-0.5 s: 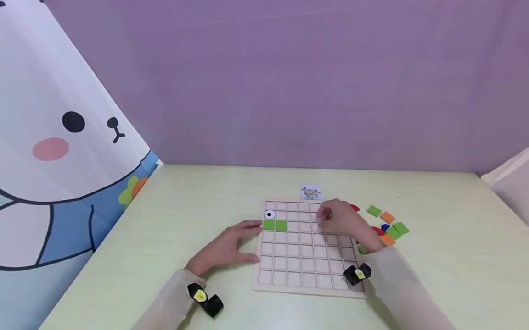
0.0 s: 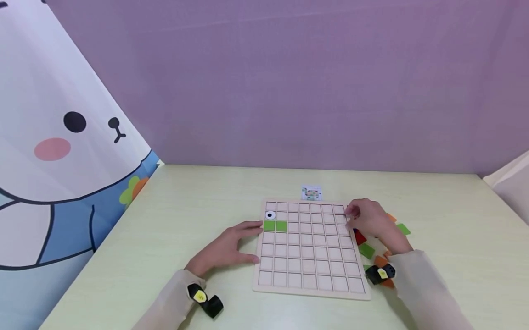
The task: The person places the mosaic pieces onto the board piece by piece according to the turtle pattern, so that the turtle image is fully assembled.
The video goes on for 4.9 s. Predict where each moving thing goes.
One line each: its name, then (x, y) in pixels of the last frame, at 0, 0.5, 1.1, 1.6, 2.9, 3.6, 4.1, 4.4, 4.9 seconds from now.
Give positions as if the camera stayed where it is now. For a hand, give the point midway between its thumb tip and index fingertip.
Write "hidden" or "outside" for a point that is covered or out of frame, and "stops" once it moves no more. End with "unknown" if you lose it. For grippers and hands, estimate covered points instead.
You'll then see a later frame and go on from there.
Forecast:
red quarter-circle tile: (357, 223) (357, 223) (359, 222) (362, 220) (335, 216) (323, 216) (311, 215) (300, 214) (285, 215)
right hand: (345, 221) (355, 223) (358, 227) (360, 225) (334, 216) (320, 215) (307, 214) (298, 212) (283, 214)

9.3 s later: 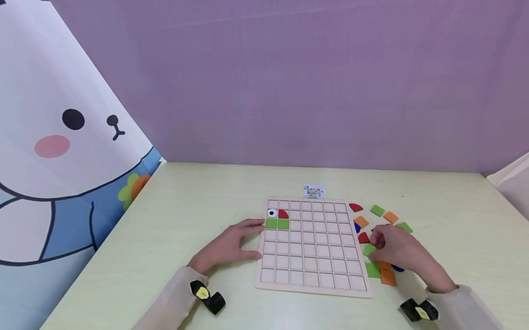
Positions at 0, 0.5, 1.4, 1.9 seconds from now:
green square tile: (369, 249) (367, 249) (349, 239) hidden
right hand: (370, 253) (369, 249) (349, 237) unknown

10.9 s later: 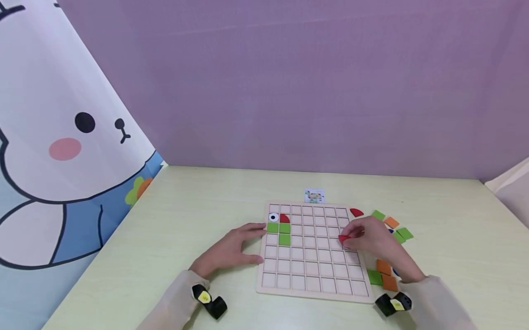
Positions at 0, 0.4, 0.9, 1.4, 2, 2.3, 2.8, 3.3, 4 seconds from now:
red quarter-circle tile: (344, 239) (331, 241) (311, 244) (293, 248) (285, 251) stops
right hand: (340, 242) (328, 242) (309, 243) (291, 246) (283, 248) (284, 249) (284, 249) (285, 249) (300, 244)

